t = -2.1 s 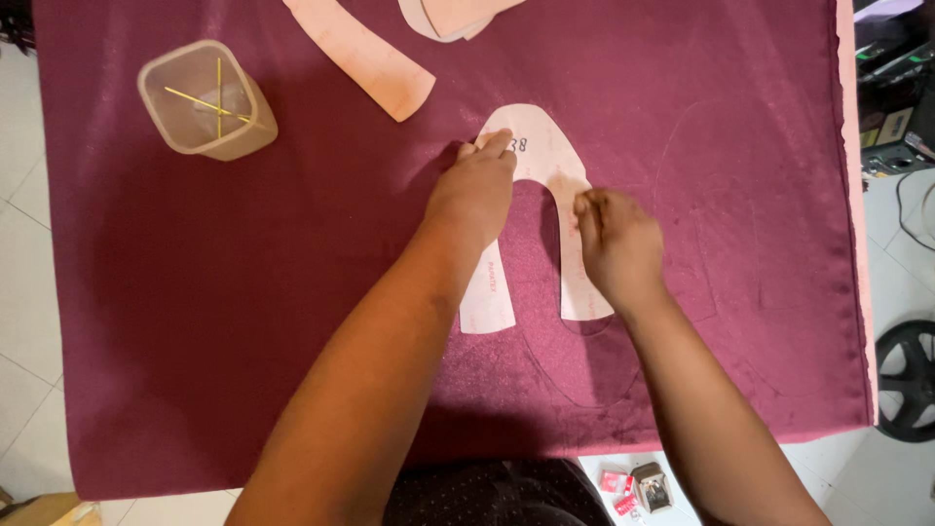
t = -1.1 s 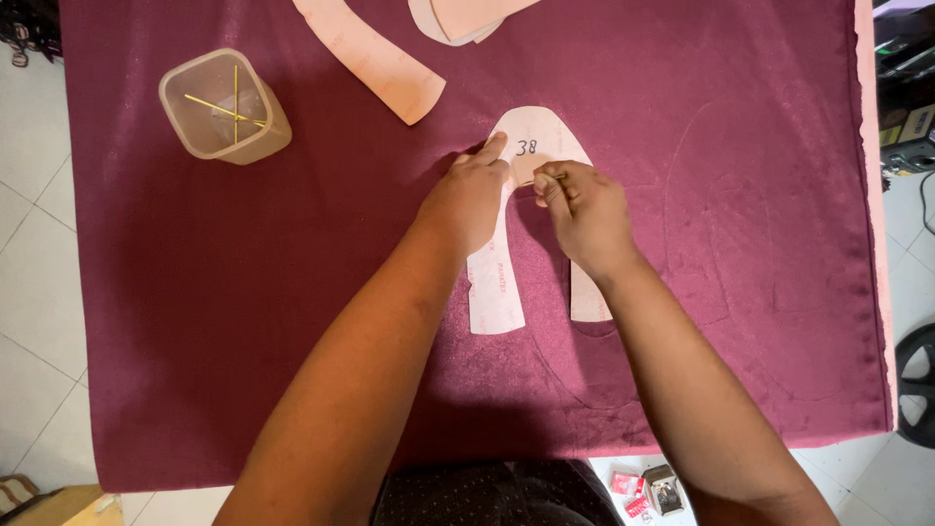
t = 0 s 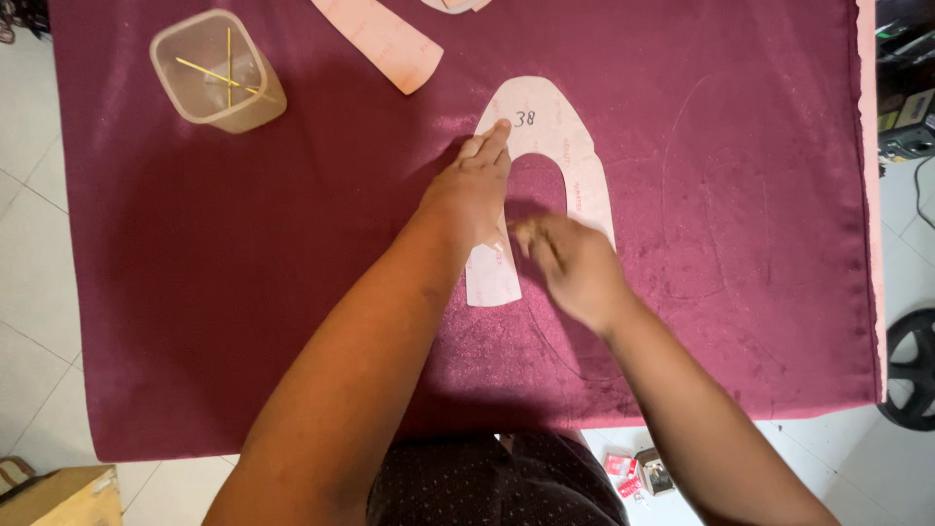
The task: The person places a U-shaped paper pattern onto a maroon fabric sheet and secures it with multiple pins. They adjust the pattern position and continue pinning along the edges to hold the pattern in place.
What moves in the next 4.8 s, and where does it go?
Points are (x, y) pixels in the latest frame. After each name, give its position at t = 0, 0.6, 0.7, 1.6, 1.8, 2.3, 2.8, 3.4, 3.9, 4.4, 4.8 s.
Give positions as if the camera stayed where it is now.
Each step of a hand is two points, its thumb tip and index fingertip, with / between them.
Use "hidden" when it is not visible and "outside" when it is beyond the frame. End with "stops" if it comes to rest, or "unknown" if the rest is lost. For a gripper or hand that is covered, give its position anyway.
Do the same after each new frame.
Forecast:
pale pink U-shaped paper pattern marked 38: (533, 139) (533, 139) (533, 139) (533, 139) (533, 139) (533, 139) (533, 139) (533, 139) (533, 139) (532, 135) (635, 60)
thin yellow marking stick: (542, 240) (549, 293) (551, 307) (515, 310) (519, 309) (514, 313) (533, 311) (540, 262) (573, 253) (603, 246) (694, 255)
left hand: (481, 242)/(505, 148) (488, 253)/(505, 143) (489, 257)/(504, 147) (493, 257)/(507, 151) (491, 256)/(507, 150) (493, 257)/(507, 149) (491, 254)/(508, 143) (484, 238)/(508, 143) (483, 235)/(496, 154) (338, 359)/(316, 317) (293, 380)/(276, 342)
right hand: (535, 234)/(528, 240) (539, 283)/(536, 280) (544, 305)/(542, 301) (513, 315)/(510, 308) (508, 314)/(507, 307) (507, 318)/(506, 310) (533, 314)/(536, 312) (535, 258)/(537, 259) (611, 181)/(598, 193) (556, 261)/(623, 225) (651, 250)/(655, 246)

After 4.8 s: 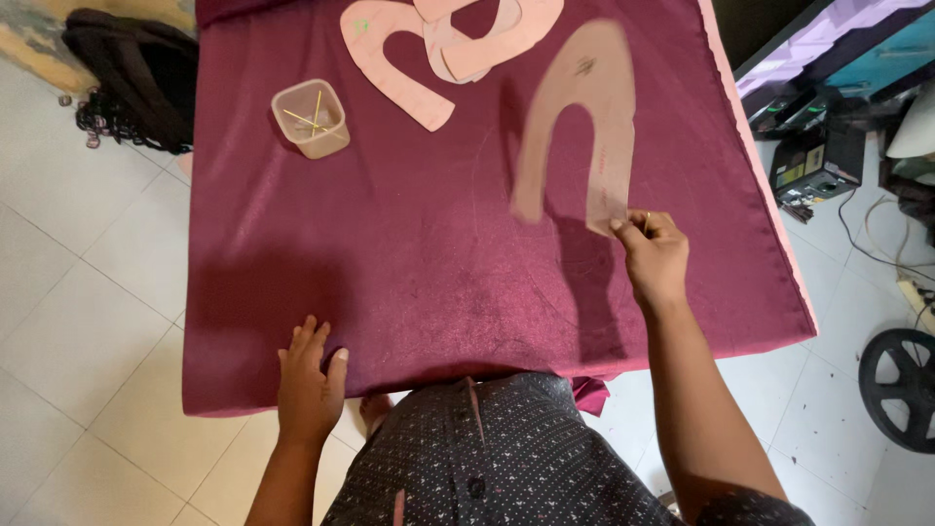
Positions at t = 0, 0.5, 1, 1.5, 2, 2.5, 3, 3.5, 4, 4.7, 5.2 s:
pale pink U-shaped paper pattern marked 38: (579, 88) (385, 336) (406, 282) (377, 276) (341, 290) stops
thin yellow marking stick: (646, 222) hidden hidden hidden (771, 341) (761, 319) (752, 322) stops
left hand: (340, 351)/(325, 324) (321, 328)/(369, 327) (375, 309)/(392, 292) (374, 314)/(376, 292) (347, 320)/(346, 298) (346, 320)/(338, 296) stops
right hand: (615, 223)/(617, 221) (528, 315)/(511, 301) unknown

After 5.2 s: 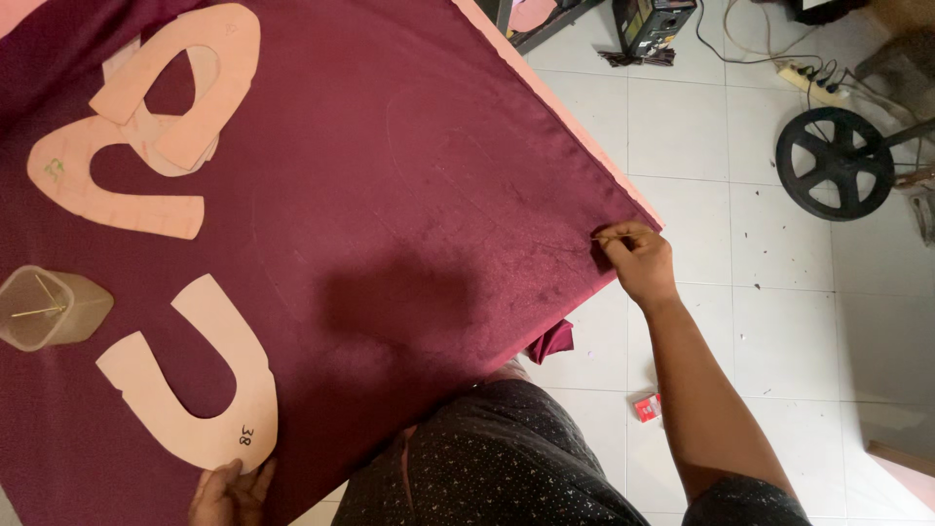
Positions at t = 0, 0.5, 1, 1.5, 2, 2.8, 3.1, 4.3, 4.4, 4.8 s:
pale pink U-shaped paper pattern marked 38: (222, 428) (224, 428) (224, 429) (238, 428) (242, 430) (245, 430) (244, 429) (243, 406) stops
thin yellow marking stick: (617, 238) (618, 234) (597, 186) (451, 97) (431, 82) (433, 87) (438, 86) (512, 316) stops
left hand: (236, 460)/(230, 437) (236, 461)/(233, 439) (231, 446)/(233, 456) (239, 453)/(225, 461) (241, 448)/(210, 477) (247, 454)/(218, 477) (247, 451)/(218, 478) (255, 437)/(218, 435) stops
right hand: (605, 239)/(601, 236) (607, 235)/(603, 233) (578, 190)/(577, 187) (431, 97)/(431, 93) (413, 87)/(414, 83) (422, 93)/(421, 91) (421, 91)/(419, 89) (502, 325)/(498, 321) stops

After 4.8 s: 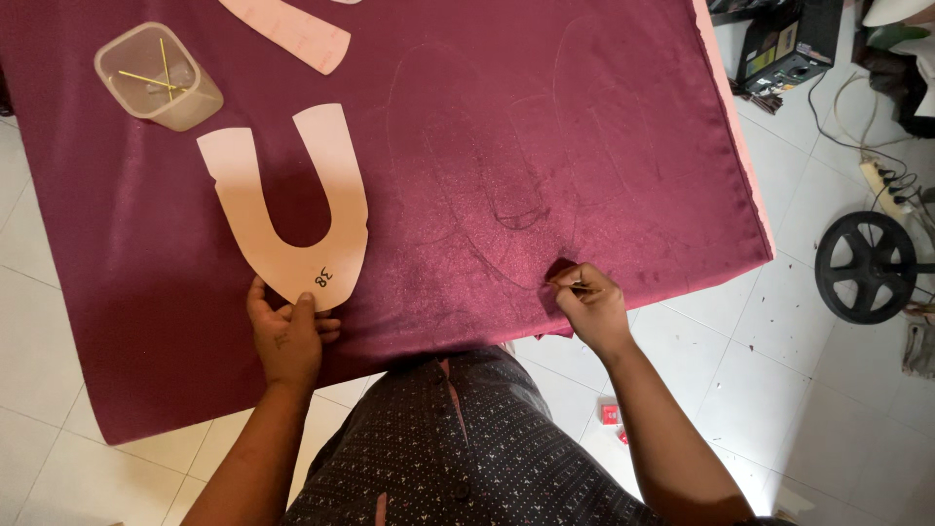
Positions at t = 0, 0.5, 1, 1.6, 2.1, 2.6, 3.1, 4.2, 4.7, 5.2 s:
thin yellow marking stick: (576, 286) (571, 286) (568, 282) (532, 172) (459, 51) (460, 55) (463, 53) (509, 261) (486, 251) (443, 250)
left hand: (305, 296)/(261, 278) (402, 279)/(376, 230) (430, 293)/(417, 215) (404, 237)/(414, 140) (404, 238)/(417, 136) (407, 239)/(417, 136) (407, 241)/(419, 137) (352, 274)/(341, 243) (284, 267)/(268, 254) (318, 297)/(296, 263)
right hand: (562, 287)/(560, 284) (561, 288)/(559, 285) (559, 284)/(557, 280) (520, 173)/(519, 169) (444, 57)/(442, 50) (447, 59)/(444, 56) (447, 57)/(443, 51) (500, 259)/(492, 267) (492, 272)/(478, 259) (430, 256)/(420, 253)

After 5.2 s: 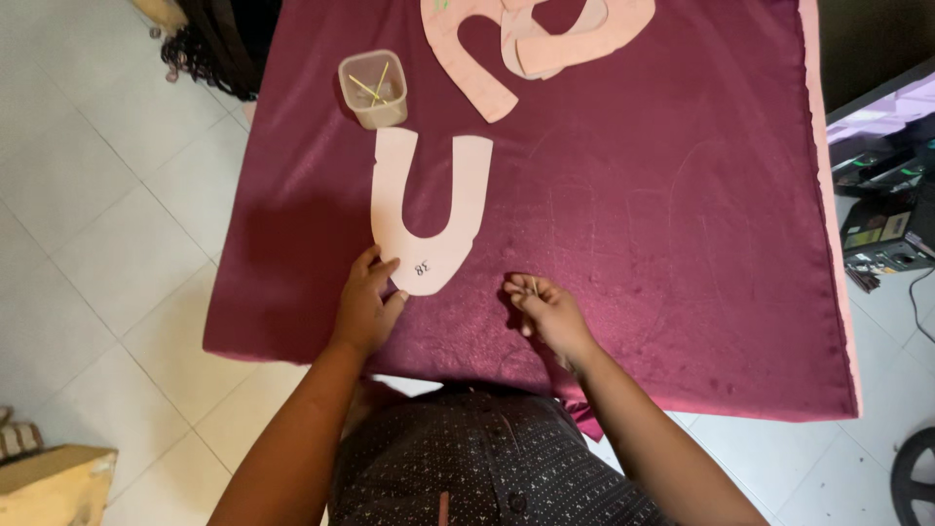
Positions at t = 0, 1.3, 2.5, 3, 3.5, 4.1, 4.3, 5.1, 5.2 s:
pale pink U-shaped paper pattern marked 38: (422, 251) (516, 304) (448, 300) stops
thin yellow marking stick: (526, 292) (576, 317) (527, 297) (522, 289) (526, 293) (529, 290) (525, 288) (501, 365) (498, 388)
left hand: (405, 293)/(399, 258) (382, 329)/(385, 293) (416, 315)/(400, 252) (408, 316)/(394, 252) (409, 316)/(393, 254) (408, 316)/(394, 254) (405, 317)/(390, 258) (395, 308)/(381, 254) (392, 308)/(381, 258)
right hand: (513, 292)/(504, 288) (565, 318)/(569, 322) (515, 305)/(526, 295) (520, 307)/(514, 276) (515, 310)/(510, 277) (522, 300)/(521, 277) (517, 291)/(523, 271) (493, 360)/(493, 328) (489, 383)/(486, 349)

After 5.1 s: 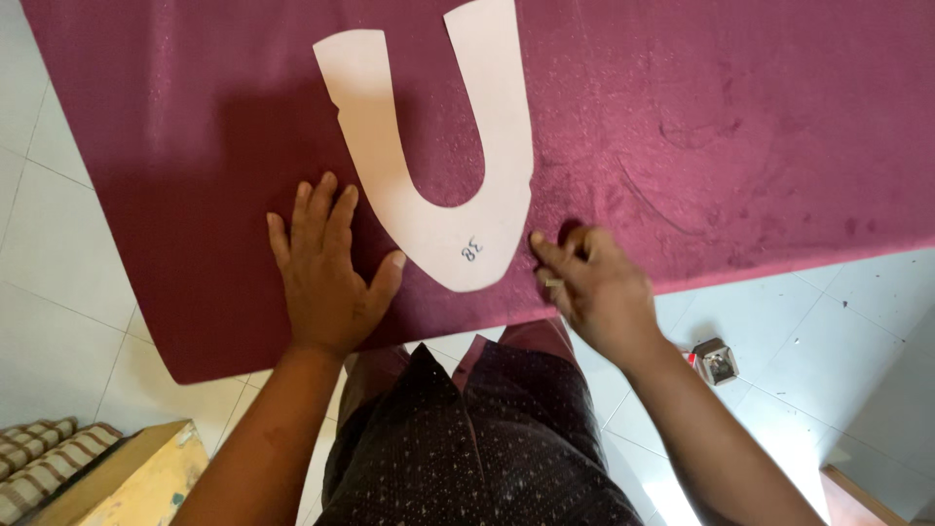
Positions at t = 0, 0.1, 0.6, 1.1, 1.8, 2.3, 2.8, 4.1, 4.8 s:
pale pink U-shaped paper pattern marked 38: (454, 226) (454, 226) (454, 226) (472, 221) (468, 219) (468, 221) (465, 221) stops
thin yellow marking stick: (554, 282) (558, 311) (560, 280) (504, 217) (536, 154) (534, 126) (536, 133) hidden (558, 186)
left hand: (399, 256)/(350, 190) (395, 256)/(353, 195) (286, 287)/(236, 268) (248, 345)/(244, 322) (429, 253)/(385, 170) (454, 265)/(378, 168) (449, 267)/(381, 170) (442, 283)/(438, 194) (450, 281)/(413, 187)
right hand: (541, 277)/(531, 239) (544, 305)/(530, 269) (543, 282)/(543, 249) (497, 240)/(494, 185) (524, 177)/(536, 130) (486, 157)/(547, 115) (487, 165)/(546, 124) outside (521, 202)/(539, 153)

